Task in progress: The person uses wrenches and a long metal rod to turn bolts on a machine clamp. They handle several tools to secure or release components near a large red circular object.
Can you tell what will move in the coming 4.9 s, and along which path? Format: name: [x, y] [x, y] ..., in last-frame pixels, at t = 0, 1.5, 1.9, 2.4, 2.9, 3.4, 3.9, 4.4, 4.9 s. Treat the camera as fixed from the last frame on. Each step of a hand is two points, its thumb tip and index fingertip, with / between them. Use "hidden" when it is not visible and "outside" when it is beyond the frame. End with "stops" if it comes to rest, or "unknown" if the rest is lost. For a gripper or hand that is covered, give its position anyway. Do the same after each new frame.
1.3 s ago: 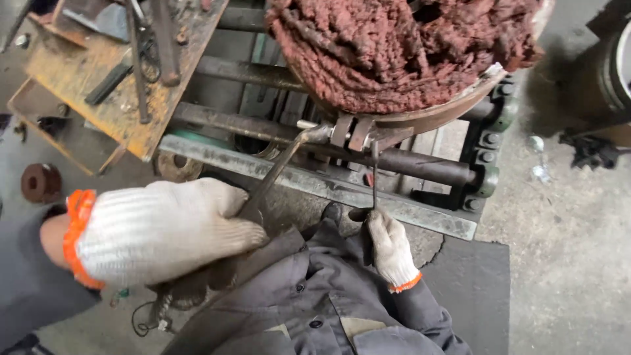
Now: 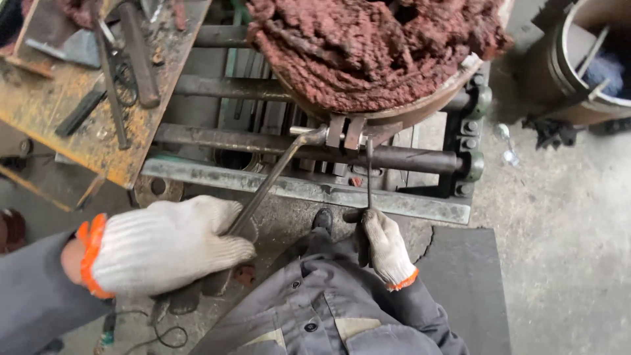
long offset ring wrench: [251, 209] [266, 201] [270, 221] [224, 219] [283, 205] [281, 201] [276, 199] [277, 208] [275, 217]
flat open-end wrench: [370, 195] [360, 184] [363, 199] [381, 200] [383, 197] [379, 190] [374, 191] [338, 115] [285, 129]
left hand: [244, 248]/[213, 258] [252, 259]/[242, 225] [259, 269]/[256, 243] [222, 240]/[216, 244] [281, 232]/[271, 221] [278, 237]/[267, 229] [276, 238]/[259, 230] [276, 242]/[263, 228] [278, 240]/[271, 216]
right hand: [367, 211]/[348, 220] [352, 206]/[337, 217] [363, 216]/[339, 230] [378, 216]/[363, 224] [375, 211]/[365, 219] [372, 201]/[363, 212] [370, 205]/[363, 219] [356, 136]/[341, 104] [296, 112]/[307, 111]

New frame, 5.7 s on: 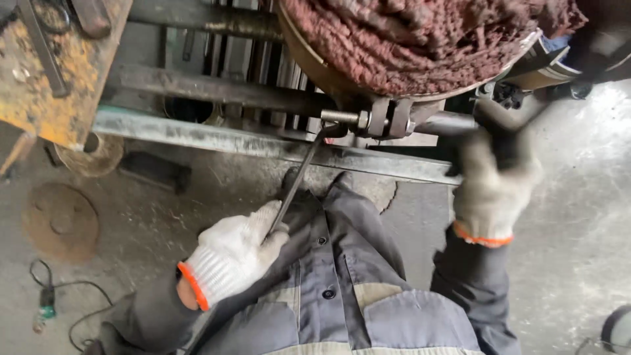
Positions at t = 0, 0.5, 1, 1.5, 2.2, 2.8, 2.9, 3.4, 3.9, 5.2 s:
long offset ring wrench: [281, 212] [283, 199] [319, 195] [318, 212] [310, 210] [319, 199] [318, 199] [325, 209] [305, 208] [306, 204]
flat open-end wrench: [523, 123] [423, 181] [381, 181] [369, 187] [371, 179] [371, 178] [368, 175] [380, 179] [365, 180] [372, 194]
left hand: [282, 235]/[277, 204] [284, 226]/[273, 201] [326, 239]/[301, 218] [332, 246]/[306, 209] [325, 247]/[296, 205] [321, 241]/[309, 194] [323, 244]/[308, 191] [336, 248]/[309, 198] [317, 223]/[333, 227] [332, 219]/[342, 240]
right hand: [469, 132]/[471, 103] [406, 199]/[414, 179] [377, 201]/[372, 178] [369, 204]/[368, 180] [370, 191]/[359, 204] [372, 181]/[352, 191] [369, 182]/[351, 192] [369, 189]/[358, 190] [360, 204]/[367, 189] [363, 199]/[371, 197]

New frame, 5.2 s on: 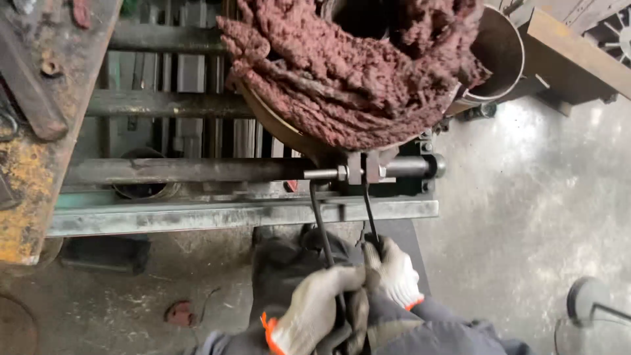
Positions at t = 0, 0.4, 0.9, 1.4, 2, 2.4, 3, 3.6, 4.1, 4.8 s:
long offset ring wrench: [327, 251] [327, 252] [337, 249] [332, 246] [290, 244] [293, 248] [292, 260] [328, 221] [366, 219] [405, 257]
flat open-end wrench: [373, 227] [375, 219] [375, 212] [382, 217] [388, 215] [386, 215] [414, 239] [358, 272] [341, 243] [333, 1]
left hand: [356, 262]/[369, 281] [337, 275]/[346, 262] [348, 271]/[353, 260] [346, 257]/[355, 258] [300, 261]/[308, 254] [306, 265]/[312, 264] [318, 302]/[319, 288] [344, 269]/[350, 257] [359, 260]/[362, 240] [349, 46]/[325, 20]
right hand: [365, 233]/[371, 230] [371, 232]/[376, 222] [373, 228]/[376, 217] [372, 227]/[370, 232] [379, 230]/[374, 230] [376, 230]/[370, 228] [405, 266]/[395, 247] [347, 313]/[365, 267] [342, 281]/[378, 240] [405, 292]/[399, 267]

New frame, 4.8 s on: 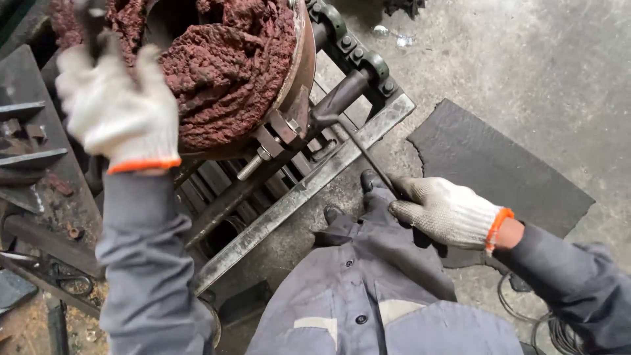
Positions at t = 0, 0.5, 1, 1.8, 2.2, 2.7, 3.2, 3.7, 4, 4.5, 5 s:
long offset ring wrench: [380, 173] [371, 154] [364, 174] [381, 186] [384, 209] [380, 240] [370, 221] [380, 205] [366, 195] [375, 182] [392, 163]
flat open-end wrench: [94, 44] [123, 70] [121, 63] hidden hidden hidden hidden hidden hidden [214, 258] [288, 242]
left hand: [147, 58]/[114, 59] [159, 64]/[148, 74] [156, 65]/[147, 68] [145, 61]/[136, 64] [163, 53]/[155, 53] [163, 50]/[157, 46] [148, 41]/[141, 30] [128, 20]/outside [120, 25]/outside [214, 250]/[175, 220] [291, 239]/[254, 224]
right hand: [390, 207]/[386, 183] [379, 176]/[387, 179] [384, 214]/[372, 165] [389, 219]/[409, 217] [393, 234]/[410, 227] [395, 268]/[405, 261] [383, 258]/[401, 248] [387, 230]/[401, 227] [375, 216]/[382, 209] [377, 200]/[379, 187] [393, 183]/[394, 176]

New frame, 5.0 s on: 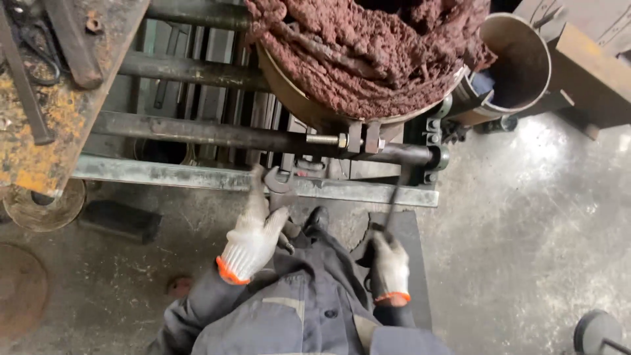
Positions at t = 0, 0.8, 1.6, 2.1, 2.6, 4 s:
long offset ring wrench: [388, 217] [410, 210] [436, 233] [274, 234] [217, 224] [410, 231]
flat open-end wrench: [276, 212] [267, 188] [293, 193] [241, 233] [221, 206] [313, 181]
left hand: [283, 212]/[258, 174] [270, 189]/[265, 173] [310, 195]/[297, 169] [236, 221]/[252, 220] [224, 205]/[235, 197] [318, 194]/[308, 173]
right hand: [380, 232]/[379, 227] [397, 220]/[398, 206] [407, 231]/[419, 210] [309, 259]/[291, 224] [280, 270]/[268, 211] [400, 248]/[404, 238]

